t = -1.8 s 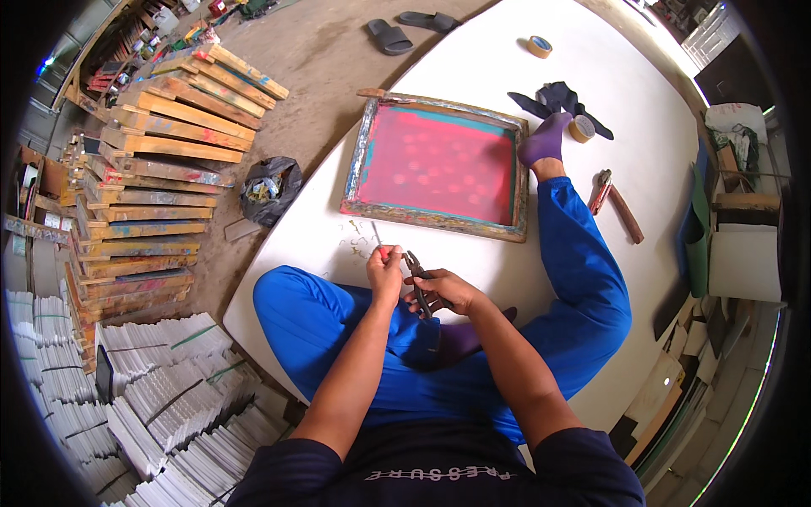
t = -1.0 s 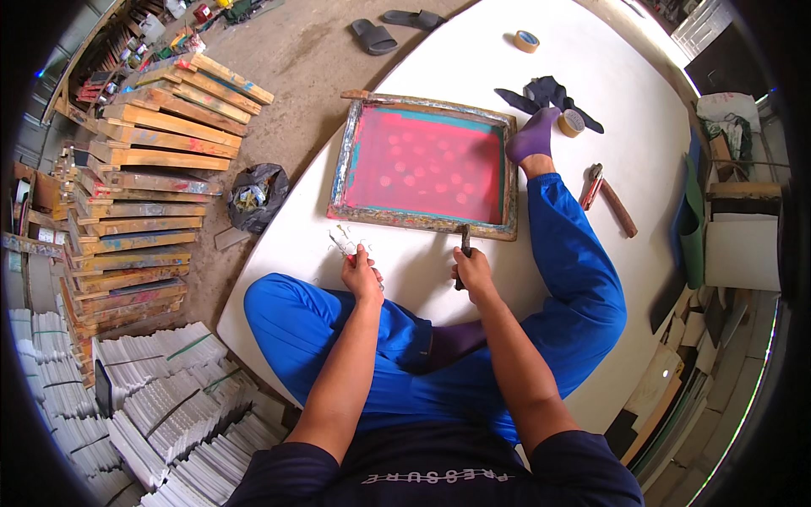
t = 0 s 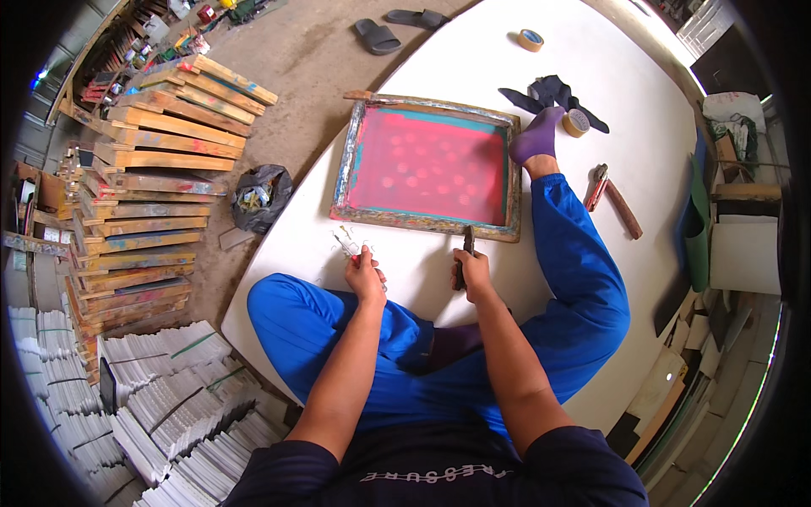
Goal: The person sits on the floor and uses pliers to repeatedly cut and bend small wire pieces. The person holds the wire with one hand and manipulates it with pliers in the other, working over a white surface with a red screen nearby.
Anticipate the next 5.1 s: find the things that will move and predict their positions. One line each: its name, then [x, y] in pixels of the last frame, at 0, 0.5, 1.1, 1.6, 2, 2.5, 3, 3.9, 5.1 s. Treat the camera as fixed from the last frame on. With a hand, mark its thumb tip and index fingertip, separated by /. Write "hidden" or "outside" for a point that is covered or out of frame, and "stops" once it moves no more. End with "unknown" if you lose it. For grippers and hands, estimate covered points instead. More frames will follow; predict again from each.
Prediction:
dark metal pliers: [465, 256] [429, 278] [421, 279] [463, 259] [462, 257] [466, 254] [464, 258] [423, 280] [471, 254]
red-handled screwdriver: [355, 257] [388, 256] [355, 261] [362, 258] stops
left hand: [364, 246]/[369, 257] [403, 252]/[404, 251] [366, 248]/[370, 258] [372, 248]/[377, 259] [372, 248]/[378, 256] [373, 247]/[380, 257] [372, 247]/[378, 257] [383, 247]/[383, 254] [366, 243]/[373, 254]
right hand: [457, 250]/[458, 258] [422, 275]/[424, 284] [416, 276]/[413, 279] [456, 249]/[454, 259] [454, 249]/[456, 260] [458, 251]/[461, 260] [455, 251]/[457, 260] [418, 274]/[412, 281] [461, 248]/[463, 258]

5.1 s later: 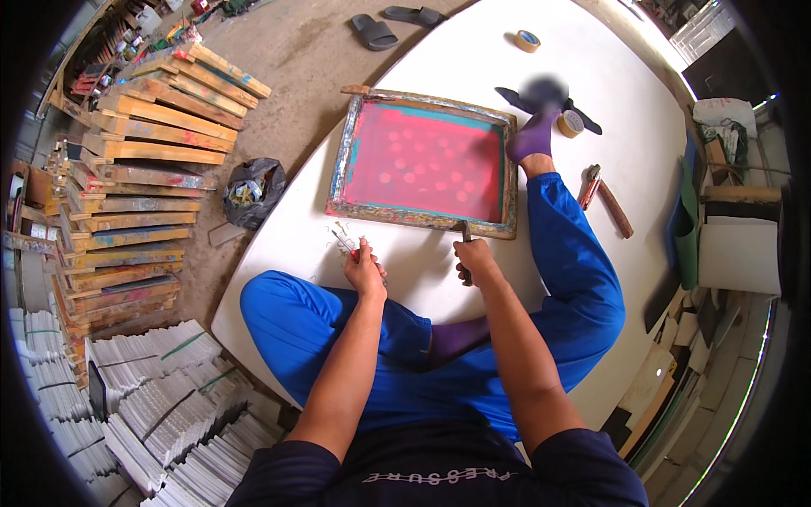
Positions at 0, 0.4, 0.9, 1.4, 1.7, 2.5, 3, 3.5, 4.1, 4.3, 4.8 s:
dark metal pliers: [466, 251] [464, 254] [422, 281] [410, 283] [447, 262] [465, 253] [457, 255] [464, 256] [411, 279] [413, 279] [423, 263]
red-handled screwdriver: [355, 253] [355, 254] [389, 257] [371, 253] [343, 257] [358, 252] [358, 252] [353, 257] [377, 256] [372, 253] [337, 256]
left hand: [362, 239]/[368, 251] [364, 239]/[369, 252] [406, 253]/[406, 254] [386, 247]/[384, 250] [355, 242]/[358, 254] [366, 238]/[371, 249] [366, 240]/[371, 250] [363, 244]/[368, 253] [393, 248]/[398, 251] [389, 248]/[393, 251] [349, 239]/[352, 251]
right hand: [456, 245]/[458, 256] [454, 248]/[455, 258] [415, 285]/[414, 289] [410, 277]/[404, 282] [445, 251]/[442, 261] [454, 246]/[455, 255] [449, 251]/[449, 261] [456, 245]/[454, 255] [404, 281]/[405, 287] [404, 283]/[401, 285] [412, 267]/[418, 272]

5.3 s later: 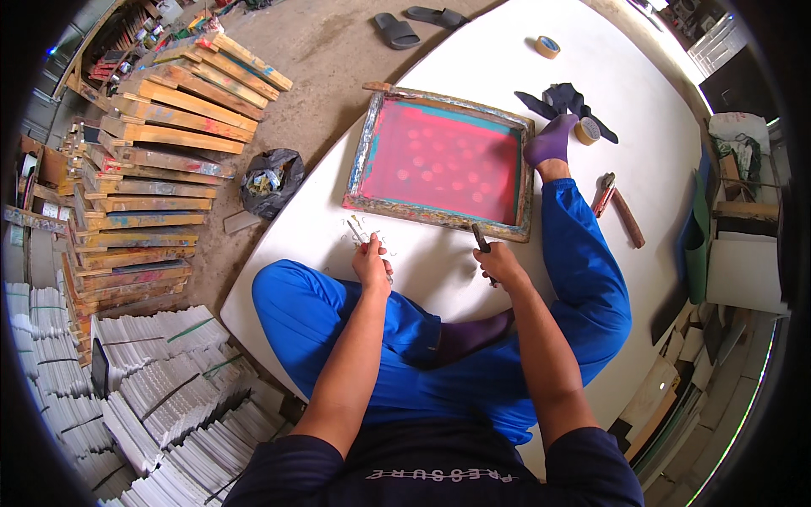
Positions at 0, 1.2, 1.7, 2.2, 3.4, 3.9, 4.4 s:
dark metal pliers: [485, 251] [491, 247] [488, 252] [433, 268] [487, 245] [487, 248] [440, 270]
red-handled screwdriver: [366, 246] [370, 249] [379, 247] [391, 248] [372, 248] [373, 248] [402, 250]
left hand: [373, 234]/[378, 244] [377, 239]/[383, 248] [394, 236]/[396, 244] [409, 244]/[410, 251] [381, 237]/[387, 247] [381, 237]/[387, 247] [418, 246]/[421, 252]
right hand: [476, 252]/[484, 263] [487, 251]/[496, 254] [480, 253]/[488, 257] [423, 277]/[433, 283] [480, 248]/[491, 258] [482, 250]/[490, 248] [433, 279]/[442, 285]

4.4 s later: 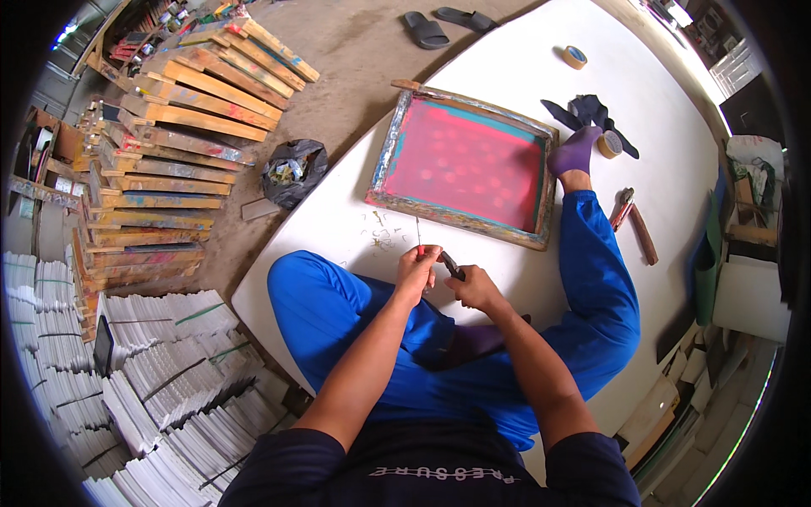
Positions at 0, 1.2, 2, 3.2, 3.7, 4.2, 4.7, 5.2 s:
dark metal pliers: [456, 273] [501, 257] [497, 253] [489, 262] [495, 256] [501, 248] [488, 262] [448, 277]
red-handled screwdriver: [421, 250] [386, 248] [390, 246] [384, 248] [385, 248] [390, 247] [411, 247] [408, 248]
left hand: [437, 247]/[440, 252] [396, 236]/[399, 249] [401, 235]/[403, 245] [398, 237]/[399, 249] [401, 236]/[400, 247] [402, 236]/[402, 246] [430, 242]/[430, 250] [423, 245]/[423, 249]
right hand: [449, 280]/[457, 288] [495, 251]/[495, 259] [494, 257]/[501, 262] [481, 255]/[481, 265] [484, 250]/[489, 261] [496, 252]/[508, 259] [480, 266]/[489, 269] [440, 280]/[443, 284]

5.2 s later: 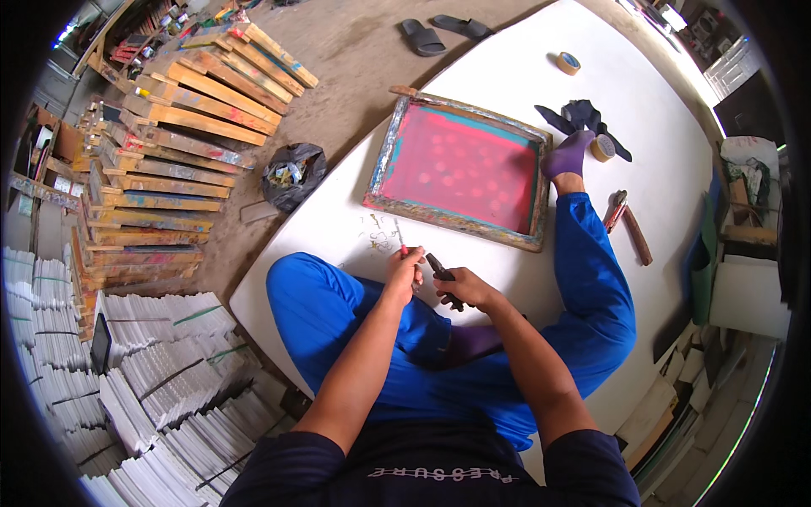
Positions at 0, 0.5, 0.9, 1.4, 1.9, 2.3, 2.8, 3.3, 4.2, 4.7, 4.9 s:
dark metal pliers: [444, 279] [486, 261] [493, 256] [495, 252] [465, 270] [444, 283] [475, 266] [485, 254] [472, 266] [441, 274] [450, 273]
red-handled screwdriver: [404, 251] [384, 252] [387, 252] [392, 249] [414, 250] [404, 252] [371, 251] [379, 249] [410, 250] [401, 249] [380, 249]
left hand: [419, 247]/[419, 252] [395, 240]/[399, 253] [398, 240]/[401, 252] [403, 239]/[406, 250] [430, 246]/[432, 252] [423, 250]/[418, 258] [388, 239]/[385, 247] [397, 240]/[393, 246] [427, 246]/[430, 252] [418, 244]/[418, 252] [398, 239]/[395, 249]
right hand: [436, 281]/[439, 286] [476, 257]/[475, 263] [481, 251]/[482, 259] [486, 252]/[494, 264] [458, 277]/[464, 280] [433, 288]/[435, 291] [470, 260]/[470, 271] [477, 247]/[479, 261] [465, 268]/[474, 270] [434, 279]/[441, 278] [443, 272]/[444, 276]

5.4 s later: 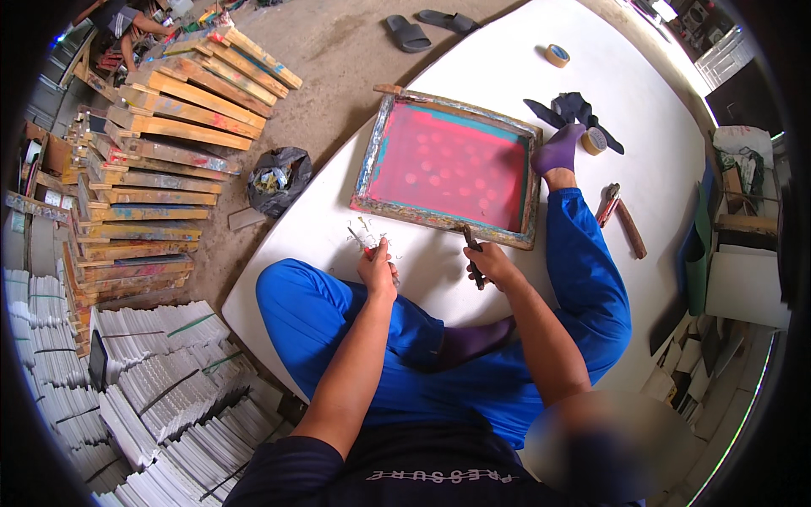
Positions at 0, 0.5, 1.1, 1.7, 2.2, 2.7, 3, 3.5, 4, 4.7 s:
dark metal pliers: [474, 255] [482, 247] [480, 251] [432, 271] [467, 261] [476, 253] [482, 251] [471, 251] [462, 261] [436, 268]
red-handled screwdriver: [369, 252] [375, 250] [375, 249] [392, 252] [369, 251] [376, 250] [380, 249] [387, 251] [409, 254] [375, 250]
left hand: [383, 238]/[382, 251] [389, 236]/[388, 247] [389, 238]/[390, 250] [409, 250]/[410, 254] [382, 239]/[384, 251] [391, 241]/[391, 251] [394, 238]/[394, 248] [401, 240]/[402, 249] [425, 249]/[427, 256] [390, 243]/[390, 250]
right hand: [465, 250]/[470, 262] [473, 250]/[483, 259] [475, 251]/[486, 253] [424, 280]/[435, 283] [459, 254]/[461, 264] [468, 245]/[470, 256] [471, 247]/[477, 261] [470, 250]/[476, 260] [461, 263]/[472, 263] [432, 277]/[438, 269]

